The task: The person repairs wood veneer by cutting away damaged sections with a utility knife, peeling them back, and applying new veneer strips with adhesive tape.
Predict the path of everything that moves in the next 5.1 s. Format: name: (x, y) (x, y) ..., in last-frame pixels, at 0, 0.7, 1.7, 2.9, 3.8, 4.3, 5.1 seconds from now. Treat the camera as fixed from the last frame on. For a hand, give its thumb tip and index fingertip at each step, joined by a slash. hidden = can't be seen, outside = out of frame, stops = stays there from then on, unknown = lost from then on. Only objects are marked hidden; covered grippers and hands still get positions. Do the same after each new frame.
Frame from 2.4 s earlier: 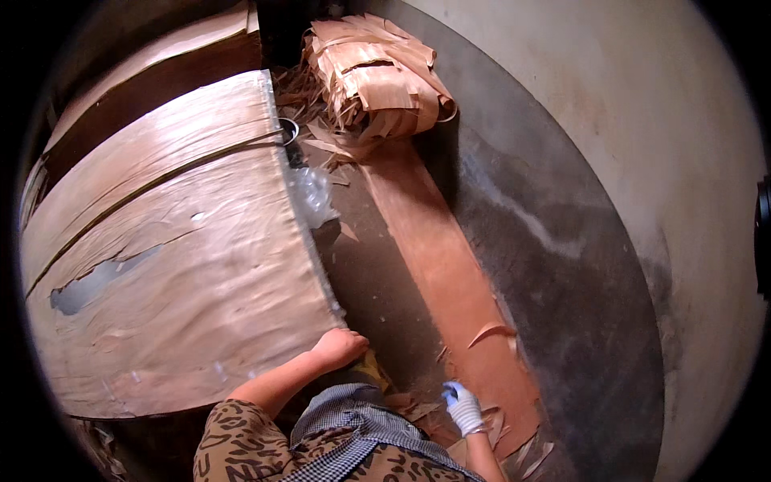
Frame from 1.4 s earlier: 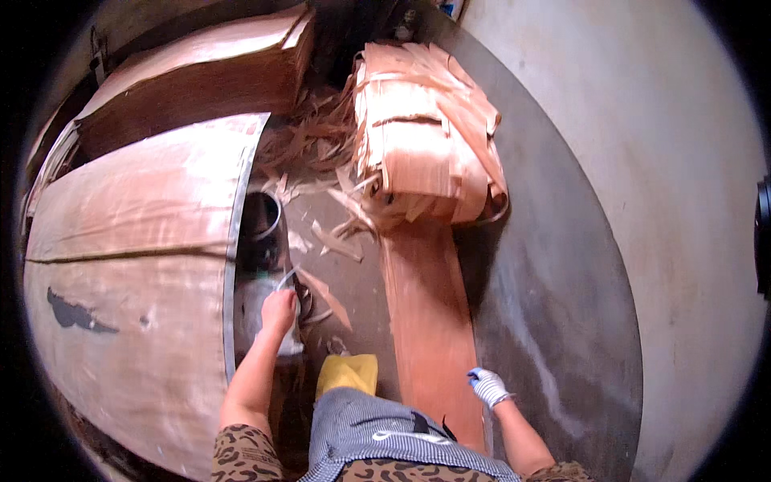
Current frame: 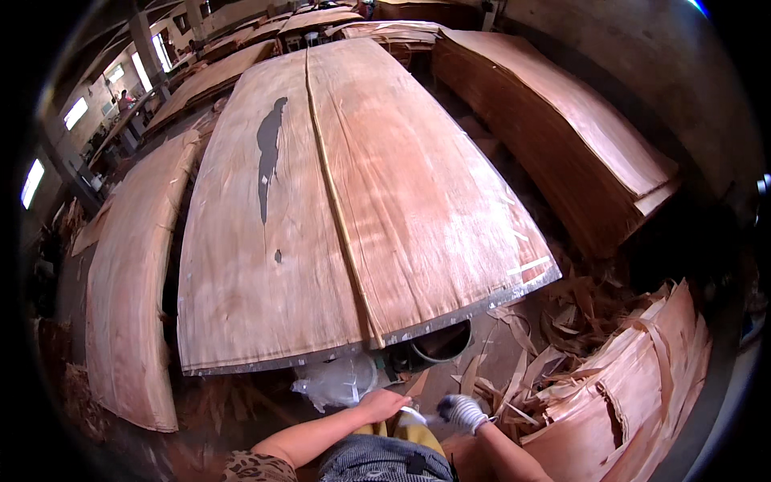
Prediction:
dark utility knife: (446, 407) (537, 395) (363, 270) (245, 192) (272, 169) (427, 294) (442, 336)
long bamboo pole: (328, 175) (328, 175) (328, 175) (328, 175) (328, 175) (328, 175) (361, 151)
white tape strip: (412, 413) (488, 363) hidden (222, 188) stops
left hand: (409, 402)/(401, 408) (436, 378)/(436, 350) (292, 290)/(297, 289) (234, 200)/(232, 192) (232, 177)/(232, 165) (244, 302)/(247, 285) (327, 375)/(333, 355)
right hand: (442, 411)/(440, 408) (513, 378)/(513, 378) (359, 239)/(363, 236) (241, 193)/(251, 190) (276, 164)/(280, 163) (413, 291)/(425, 288) (433, 339)/(440, 320)

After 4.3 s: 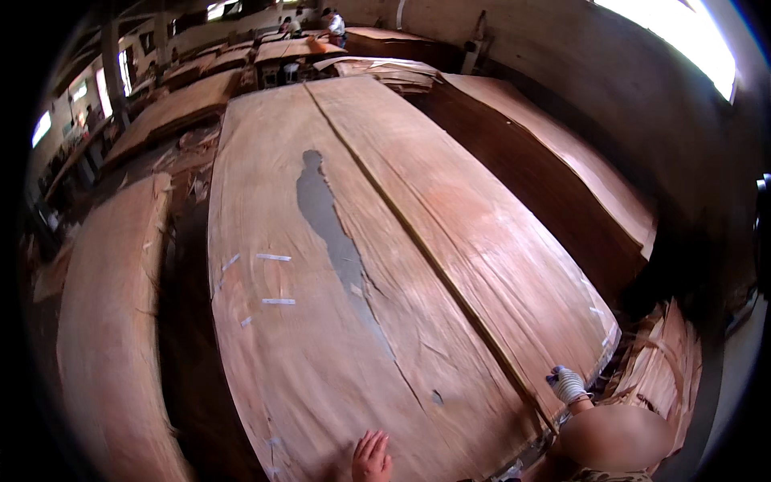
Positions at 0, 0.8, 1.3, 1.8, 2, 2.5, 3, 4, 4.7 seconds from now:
dark utility knife: (554, 380) (567, 404) (585, 368) (598, 324) (597, 326) (568, 409) (563, 416) (610, 356) (608, 347)
long bamboo pole: (404, 223) (502, 263) (534, 279) (534, 279) (534, 279) (525, 218) (539, 288) (614, 350) (614, 331)
large veneer sheet with a hole: (379, 253) (379, 253) (379, 253) (431, 262) (436, 269) (395, 271) (388, 278) (446, 273) (453, 260)
left hand: (385, 454)/(382, 436) (522, 475)/(525, 459) (529, 481)/(529, 470) (568, 438)/(566, 427) (574, 404)/(568, 394) (508, 380)/(505, 380) (439, 428)/(437, 426) (473, 460)/(452, 455) (485, 419)/(467, 408)
right hand: (543, 380)/(548, 375) (561, 410)/(564, 394) (584, 371)/(583, 365) (595, 325)/(596, 321) (596, 323)/(595, 322) (566, 412)/(563, 411) (560, 417)/(560, 409) (606, 356)/(605, 355) (607, 347)/(609, 343)

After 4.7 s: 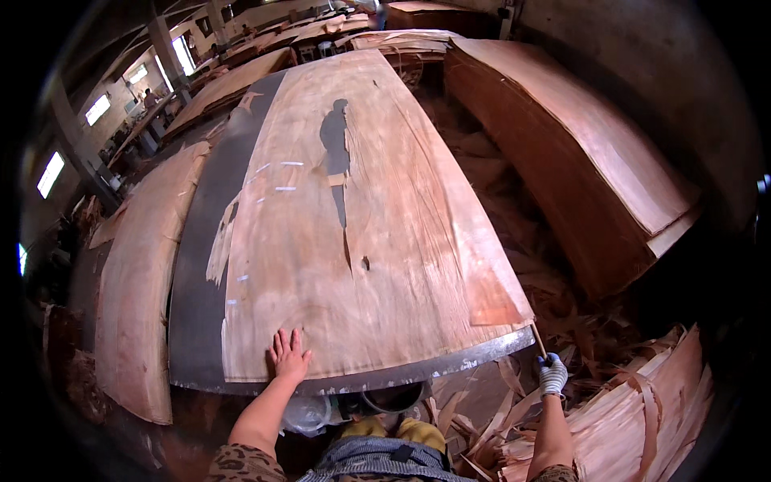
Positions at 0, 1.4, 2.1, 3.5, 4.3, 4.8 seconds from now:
dark utility knife: (545, 361) (349, 382) (486, 467) (565, 469) (521, 481) outside
long bamboo pole: (537, 339) (291, 224) (251, 209) stops
large veneer sheet with a hole: (355, 205) (337, 180) stops
bunch of loose veneer pieces: (644, 404) (644, 404) (644, 404) (644, 404) outside outside
left hand: (310, 354)/(294, 332) (310, 388)/(304, 367) (429, 406)/(444, 388) (605, 402)/(605, 410) (616, 459)/(618, 476) (639, 468)/(636, 481)
right hand: (541, 360)/(549, 357) (342, 385)/(347, 375) (483, 465)/(487, 457) (580, 471)/(573, 467) outside outside

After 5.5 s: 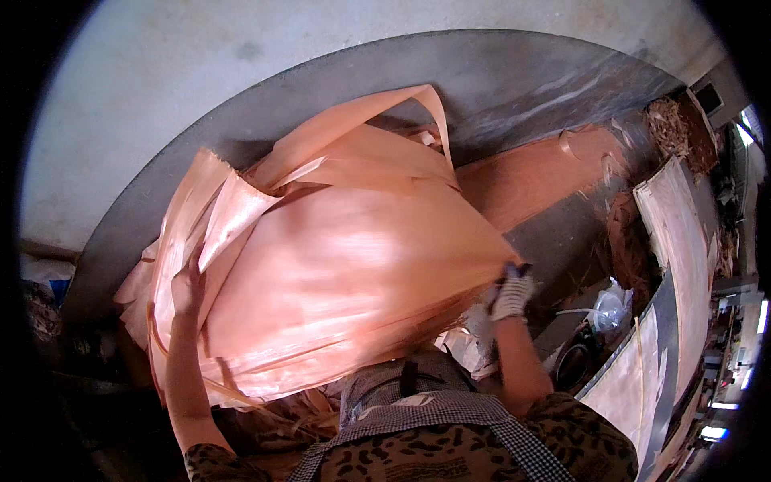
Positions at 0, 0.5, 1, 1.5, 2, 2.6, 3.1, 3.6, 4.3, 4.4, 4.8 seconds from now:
dark utility knife: (508, 281) (700, 420) outside outside outside outside outside outside outside outside outside
reddish veneer patch sheet: (355, 253) (499, 317) (544, 406) outside outside outside outside outside outside outside (592, 479)
bunch of loose veneer pieces: (217, 229) (250, 236) outside stops
small tan veneer scrap: (611, 462) (611, 462) (611, 462) (611, 462) (611, 462) (610, 449) (640, 481) outside hidden hidden hidden
left hand: (198, 271)/(199, 245) (231, 265)/(230, 241) (402, 363)/(400, 341) (550, 426)/(558, 408) (602, 443)/(613, 429) (597, 449)/(600, 443) (666, 464)/(666, 463) (585, 481)/(599, 473) (599, 462)/(603, 452) (598, 469)/(598, 461) (608, 450)/(622, 444)
right hand: (513, 264)/(512, 265) (706, 410)/(706, 404) unknown

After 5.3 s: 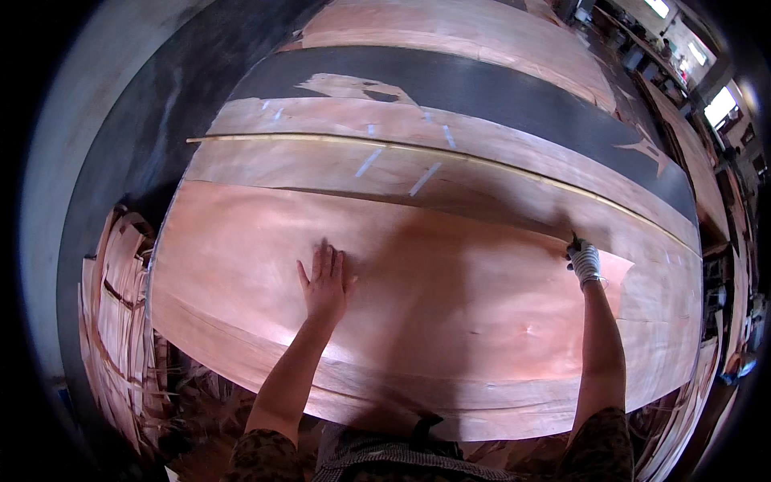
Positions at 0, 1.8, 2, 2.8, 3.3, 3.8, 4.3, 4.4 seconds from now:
dark utility knife: (575, 243) (424, 311) (407, 316) (591, 296) (365, 234) (273, 212) (379, 216) (413, 222)
reddish veneer patch sheet: (392, 283) (399, 308) stops
left hand: (354, 281)/(342, 250) (245, 224)/(257, 207) (395, 288)/(395, 263) (406, 292)/(398, 265) (212, 228)/(197, 211) (211, 236)/(196, 210) (354, 231)/(354, 212) (354, 231)/(353, 212)
right hand: (572, 248)/(574, 246) (423, 323)/(418, 312) (427, 328)/(432, 327) (585, 302)/(583, 299) (367, 244)/(363, 232) (272, 215)/(282, 213) (392, 219)/(389, 216) (429, 226)/(425, 222)

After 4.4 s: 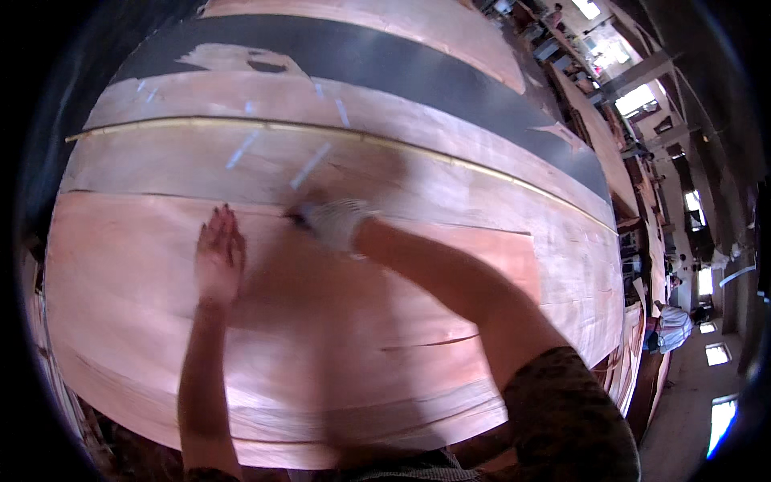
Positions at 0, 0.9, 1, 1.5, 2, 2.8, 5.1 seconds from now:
dark utility knife: (298, 218) (520, 332) (530, 329) (544, 217) (454, 390) (223, 359) hidden
long veneer offcut strips: hidden (486, 244) (486, 244) (469, 212) (259, 336) hidden hidden
left hand: (228, 239)/(225, 213) (434, 266)/(432, 234) (430, 267)/(428, 236) (436, 268)/(423, 236) (40, 182)/(67, 148) unknown
right hand: (318, 223)/(313, 217) (525, 338)/(528, 336) (531, 328)/(534, 325) (538, 228)/(542, 224) (448, 406)/(451, 394) (217, 372)/(212, 345) unknown

